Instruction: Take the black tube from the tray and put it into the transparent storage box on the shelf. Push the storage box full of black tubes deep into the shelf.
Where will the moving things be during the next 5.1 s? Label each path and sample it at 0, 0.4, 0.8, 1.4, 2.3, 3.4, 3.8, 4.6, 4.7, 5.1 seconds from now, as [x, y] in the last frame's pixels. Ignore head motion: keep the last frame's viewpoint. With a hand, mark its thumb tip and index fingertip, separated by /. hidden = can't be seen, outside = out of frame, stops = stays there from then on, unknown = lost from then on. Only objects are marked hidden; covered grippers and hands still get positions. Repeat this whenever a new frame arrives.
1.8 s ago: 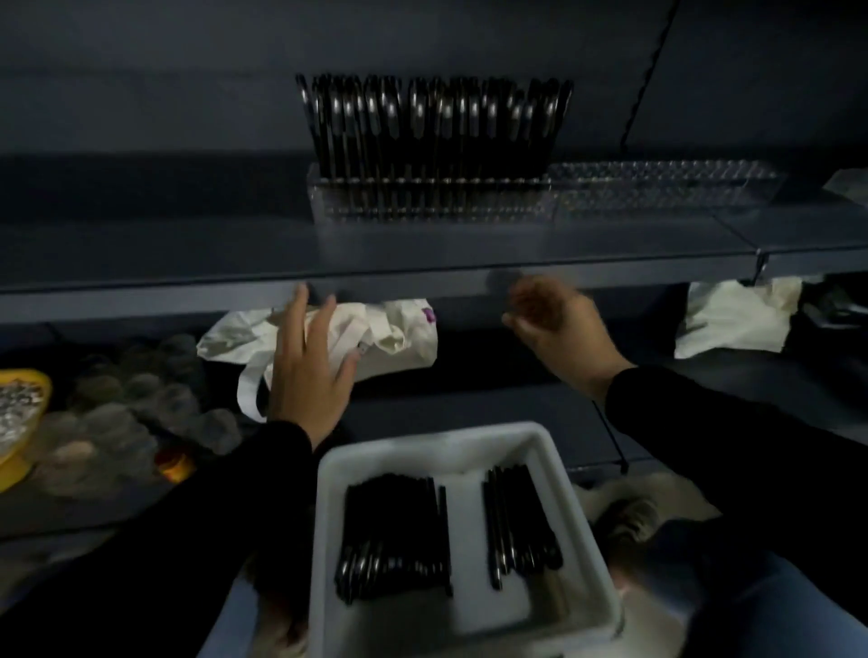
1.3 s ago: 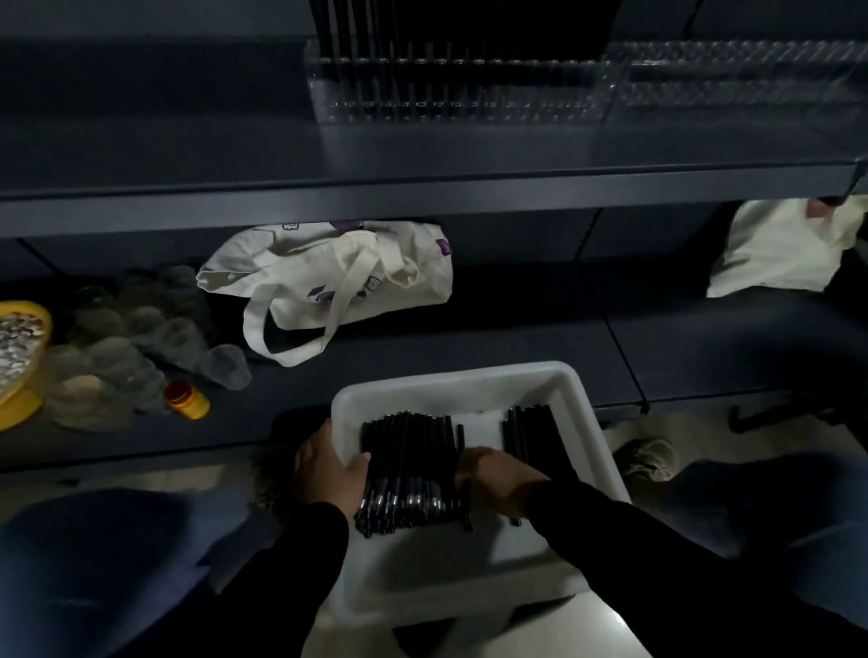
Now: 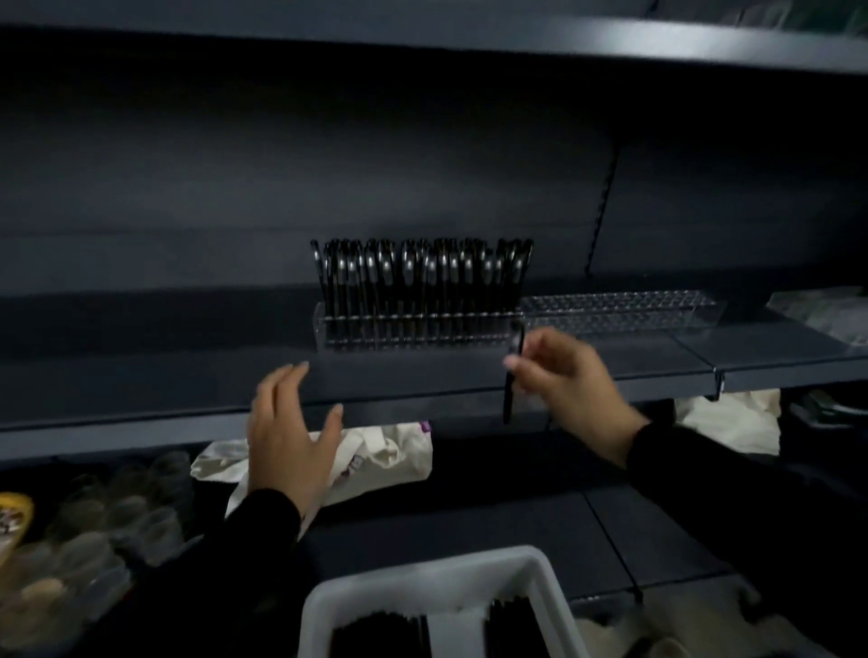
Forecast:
clear plastic pen rack: [418, 328] [418, 328] [418, 328] [418, 328] [418, 328] [420, 325] [402, 320] [400, 316] [398, 314] [405, 302]
clear plastic pen rack: [621, 313] [621, 313] [621, 313] [621, 313] [621, 313] [632, 308] [615, 319] [520, 334] [509, 335] [471, 338]
black pen: [513, 372] [548, 242] [527, 272] [523, 289] [526, 286] hidden hidden hidden hidden hidden
left hand: [335, 403]/[304, 369] [344, 342]/[311, 309] [344, 343]/[319, 308] [342, 340]/[319, 312] [354, 384]/[334, 351] [350, 344]/[331, 307] [330, 345]/[309, 309] [341, 336]/[317, 295] [342, 334]/[317, 294] [329, 341]/[312, 294]
right hand: [507, 364]/[522, 365] [552, 230]/[547, 237] [531, 263]/[534, 259] [528, 279]/[531, 271] [515, 352]/[519, 343] [572, 323]/[552, 285] [579, 321]/[553, 296] [472, 343]/[446, 307] [454, 346]/[429, 309] [405, 343]/[386, 306]

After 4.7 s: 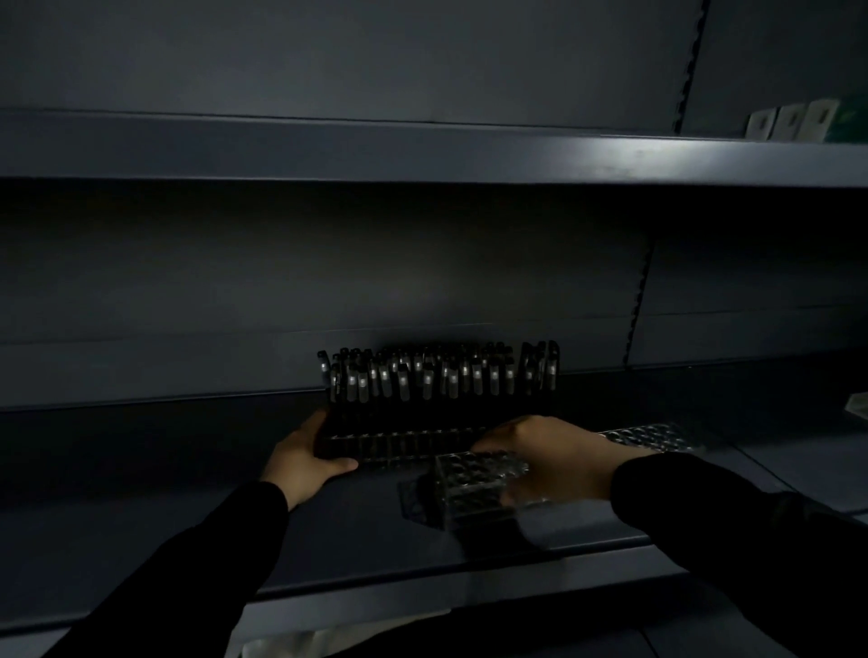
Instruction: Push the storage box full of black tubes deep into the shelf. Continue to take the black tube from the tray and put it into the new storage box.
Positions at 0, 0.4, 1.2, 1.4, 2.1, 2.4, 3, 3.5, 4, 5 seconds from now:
clear plastic pen rack: [423, 440] [432, 424] stops
clear plastic pen rack: [563, 471] [516, 475] [479, 465] [469, 464] stops
black pen: hidden hidden hidden hidden outside outside outside outside [369, 362] [351, 419]
left hand: [356, 464]/[327, 410] [340, 473]/[322, 411] [323, 510]/[314, 435] [302, 547]/[292, 481] outside outside outside outside [358, 501]/[307, 452] [359, 508]/[337, 469]
right hand: [498, 493]/[464, 439] [438, 491]/[412, 437] [384, 490]/[370, 452] [433, 495]/[417, 457] outside outside outside outside [364, 354]/[375, 363] [357, 425]/[369, 416]

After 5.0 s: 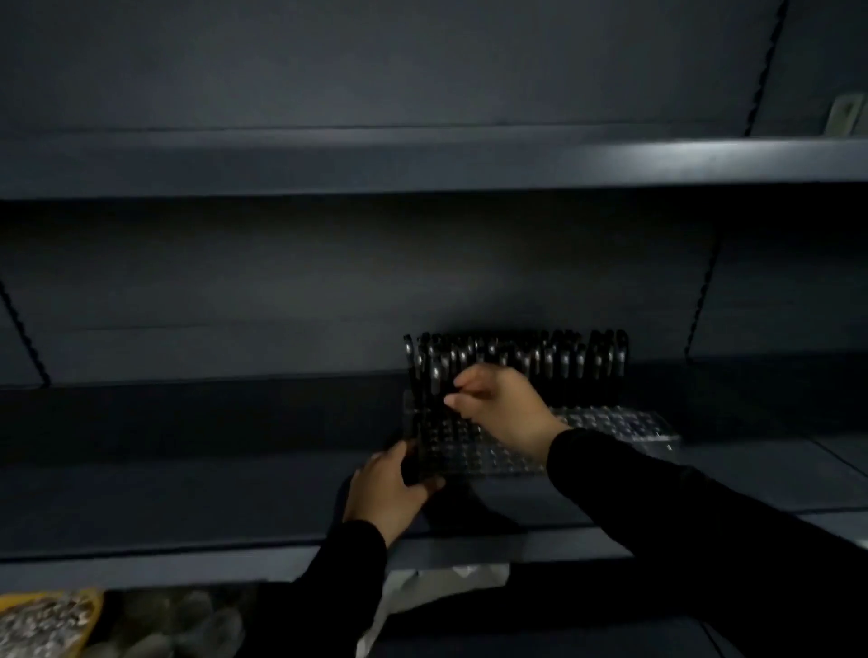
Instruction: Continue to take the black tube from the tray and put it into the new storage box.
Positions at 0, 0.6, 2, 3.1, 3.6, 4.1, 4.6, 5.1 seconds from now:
black pen: hidden outside [526, 349] [450, 393] stops
black pen: hidden hidden hidden hidden hidden outside outside [549, 419]
left hand: [442, 474]/[419, 441] outside [435, 445]/[387, 402] [453, 475]/[430, 427] outside/[470, 645] outside outside [424, 493]/[413, 463]
right hand: [444, 400]/[454, 392] outside [524, 339]/[534, 347] [444, 396]/[453, 388] [616, 652]/[620, 640] outside outside [561, 413]/[574, 415]

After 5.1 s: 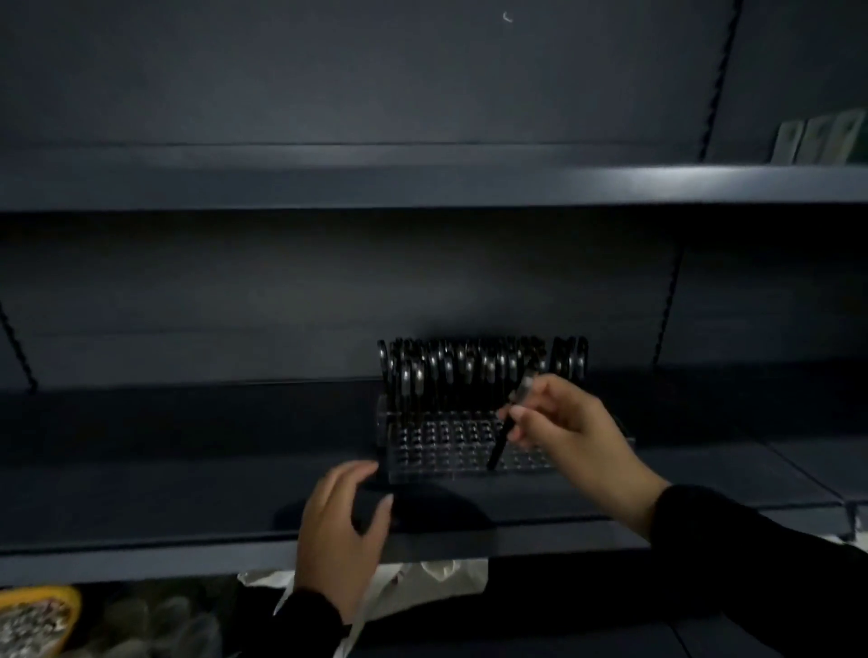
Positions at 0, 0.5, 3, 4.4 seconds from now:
black pen: [511, 421] [448, 361] [434, 395] [434, 395]
black pen: hidden hidden outside [448, 374]
left hand: [389, 488]/[379, 460] [423, 471]/[396, 424] outside [426, 473]/[397, 423]
right hand: [512, 411]/[522, 412] [451, 363]/[447, 367] outside [447, 369]/[452, 377]

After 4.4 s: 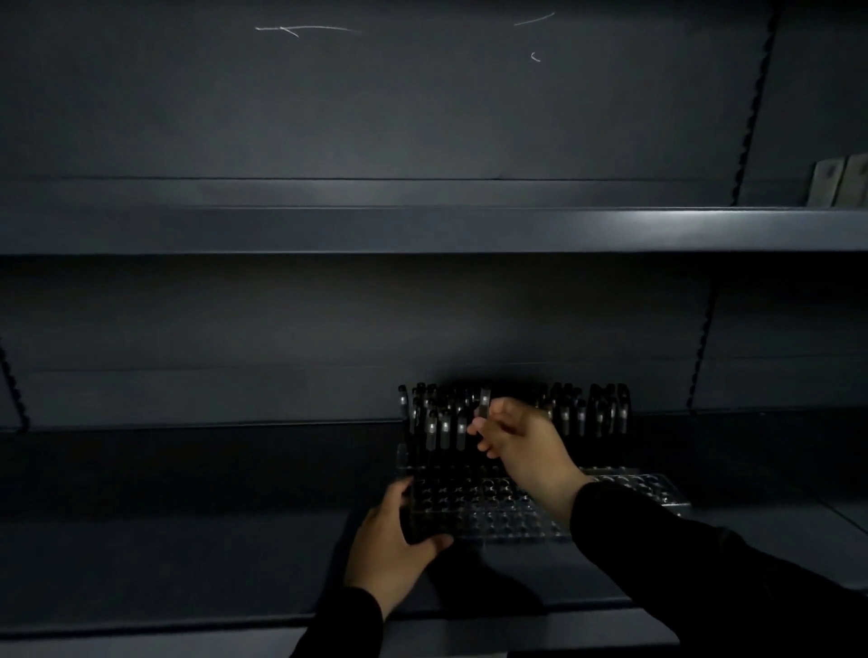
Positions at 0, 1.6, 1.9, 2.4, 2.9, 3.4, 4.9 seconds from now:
black pen: [479, 427] [478, 449] stops
black pen: hidden outside outside outside [603, 618] [537, 408] [491, 447]
left hand: [452, 540]/[419, 478] outside outside outside outside [463, 549]/[427, 478] [445, 540]/[410, 471]
right hand: [477, 422]/[484, 431] outside outside outside [605, 618]/[591, 604] [528, 415]/[529, 416] [496, 477]/[501, 467]

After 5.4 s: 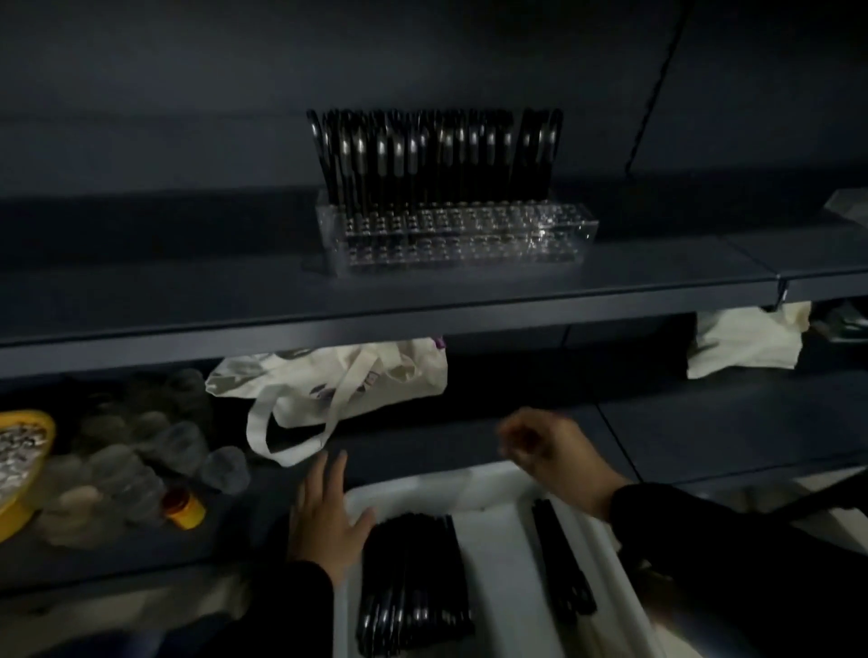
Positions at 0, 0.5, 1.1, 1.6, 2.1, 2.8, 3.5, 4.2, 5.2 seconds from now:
black pen: hidden [464, 577] [477, 501] [516, 215] [475, 99] [431, 170] [432, 177] stops
black pen: hidden hidden hidden hidden hidden hidden [461, 580] [472, 569] [538, 89]
left hand: [372, 496]/[337, 444] [356, 556]/[336, 514] [367, 521]/[323, 477] [343, 291]/[299, 236] [379, 263]/[348, 209] [382, 261]/[349, 207] [386, 484]/[366, 426] [367, 541]/[336, 498] [360, 248]/[320, 205]
right hand: [506, 453]/[498, 444] [457, 584]/[436, 559] [490, 505]/[469, 506] [517, 209]/[524, 197] [471, 99]/[462, 87] [431, 180]/[428, 184] [490, 429]/[482, 425] [461, 568]/[450, 552] [528, 116]/[511, 127]

